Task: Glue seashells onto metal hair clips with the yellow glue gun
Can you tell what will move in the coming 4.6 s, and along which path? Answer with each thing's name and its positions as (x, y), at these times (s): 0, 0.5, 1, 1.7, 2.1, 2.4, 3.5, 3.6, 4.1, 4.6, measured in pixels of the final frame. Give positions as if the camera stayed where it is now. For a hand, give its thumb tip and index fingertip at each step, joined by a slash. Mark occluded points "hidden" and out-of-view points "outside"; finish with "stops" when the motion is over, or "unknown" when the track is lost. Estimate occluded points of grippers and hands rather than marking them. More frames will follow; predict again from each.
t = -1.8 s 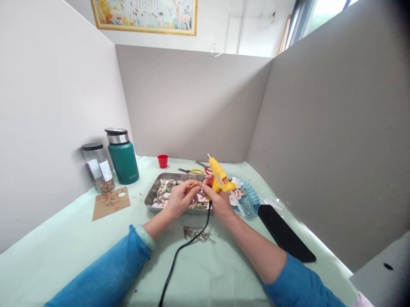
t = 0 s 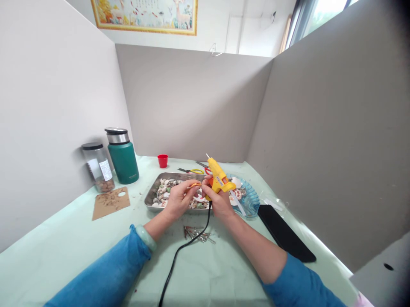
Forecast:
yellow glue gun: (218, 176) (218, 176) (219, 176) (218, 176) (214, 177) (209, 181) (205, 183) stops
orange seashell with hair clip: (195, 184) (195, 184) (195, 184) (196, 184) (192, 184) (188, 182) (183, 180) stops
left hand: (197, 189)/(200, 185) (198, 188)/(200, 185) (198, 188)/(200, 185) (197, 189)/(200, 186) (194, 180)/(194, 184) (192, 177)/(190, 184) (190, 177)/(190, 180) stops
right hand: (204, 186)/(207, 179) (203, 186)/(206, 179) (204, 186)/(206, 179) (204, 186)/(206, 179) (204, 186)/(204, 183) (202, 190)/(201, 191) (199, 193)/(206, 202) stops

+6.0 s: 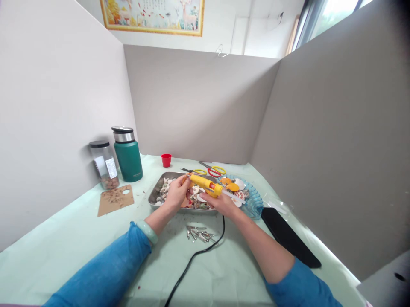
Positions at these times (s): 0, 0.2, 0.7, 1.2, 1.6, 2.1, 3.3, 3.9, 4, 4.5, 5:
yellow glue gun: (207, 185) (207, 185) (207, 185) (207, 185) (207, 184) (208, 184) (207, 184) (214, 179) stops
orange seashell with hair clip: (186, 180) (186, 180) (186, 180) (186, 180) (187, 180) (188, 181) (188, 181) (192, 181) (196, 184) (199, 188) (200, 187)
left hand: (193, 178)/(195, 178) (193, 178)/(195, 178) (193, 178)/(194, 178) (193, 178)/(195, 179) (194, 177)/(194, 179) (191, 175)/(192, 180) (190, 176)/(191, 174) (194, 176)/(195, 182) (198, 178)/(199, 183) (202, 183)/(204, 190) (203, 184)/(204, 188)
right hand: (200, 194)/(209, 202) (201, 194)/(209, 201) (201, 194)/(209, 202) (202, 194)/(208, 201) (202, 194)/(209, 202) (203, 192)/(208, 200) (203, 192)/(207, 197) (206, 186)/(207, 188) (205, 186)/(207, 186) (207, 185)/(208, 189) (207, 185)/(208, 190)

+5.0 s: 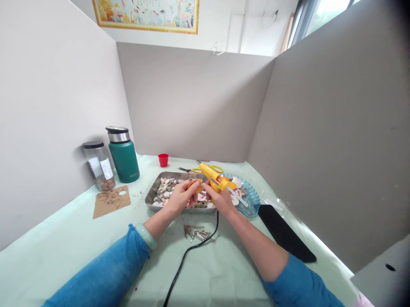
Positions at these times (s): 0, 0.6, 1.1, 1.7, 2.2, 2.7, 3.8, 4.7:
orange seashell with hair clip: (197, 186) (196, 185) (196, 185) (196, 185) (197, 183) (198, 187) (192, 182) (186, 180)
left hand: (199, 183)/(201, 187) (200, 184)/(202, 186) (199, 184)/(201, 185) (197, 181)/(200, 185) (199, 187)/(204, 183) (199, 190)/(206, 185) (193, 177)/(195, 181) (189, 175)/(189, 181)
right hand: (204, 184)/(205, 189) (204, 184)/(204, 189) (205, 185)/(205, 189) (205, 183)/(205, 185) (208, 180)/(208, 183) (208, 180)/(208, 183) (205, 184)/(205, 187) (202, 192)/(203, 196)

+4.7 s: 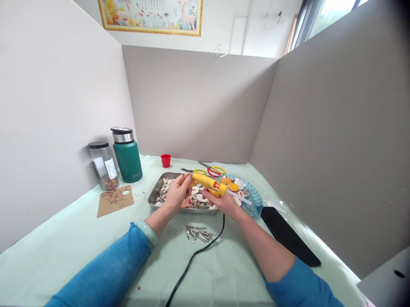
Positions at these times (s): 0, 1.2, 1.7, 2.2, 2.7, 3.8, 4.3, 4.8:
yellow glue gun: (209, 183) (209, 185) (220, 175) (219, 177) (218, 177) (220, 176) (220, 176) (242, 169)
left hand: (192, 176)/(192, 182) (193, 177)/(193, 180) (194, 176)/(195, 180) (198, 183)/(199, 179) (198, 185)/(201, 180) (195, 183)/(194, 182) (193, 184)/(193, 177) (195, 186)/(193, 179)
right hand: (204, 193)/(206, 197) (204, 194)/(205, 199) (211, 182)/(211, 185) (209, 182)/(210, 184) (209, 183)/(210, 185) (210, 181)/(211, 184) (211, 181)/(211, 184) (230, 172)/(232, 174)

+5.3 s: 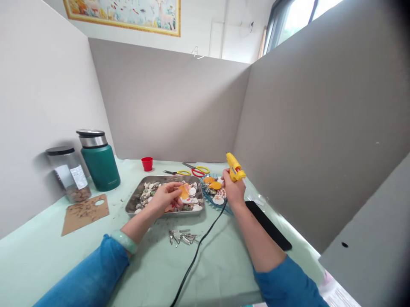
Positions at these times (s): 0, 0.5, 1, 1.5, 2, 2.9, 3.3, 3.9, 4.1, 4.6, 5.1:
yellow glue gun: (234, 168) (241, 167) (240, 168) (209, 174) (190, 181) (199, 176) (198, 176) (198, 175) (199, 176) (198, 175) (206, 175)
orange seashell with hair clip: (184, 192) (208, 184) (213, 183) (210, 182) (207, 182) hidden hidden hidden hidden hidden hidden
pale orange seashell: (166, 206) (166, 206) (166, 206) (166, 206) (165, 204) (180, 188) (180, 189) (179, 189) (180, 190) (179, 189) (185, 185)
left hand: (185, 190)/(184, 187) (203, 185)/(202, 184) (209, 186)/(207, 189) (167, 188)/(166, 187) (166, 206)/(171, 198) (144, 194)/(146, 195) (152, 193)/(152, 195) (153, 199)/(155, 199) (150, 190)/(153, 191) (151, 197)/(156, 198) (167, 199)/(180, 195)
right hand: (224, 171)/(225, 173) (230, 170)/(229, 174) (229, 170)/(228, 172) (201, 180)/(201, 182) (182, 190)/(182, 190) (188, 183)/(191, 180) (188, 183)/(191, 181) (188, 183)/(191, 181) (188, 183)/(191, 181) (189, 183)/(191, 181) (193, 180)/(197, 178)

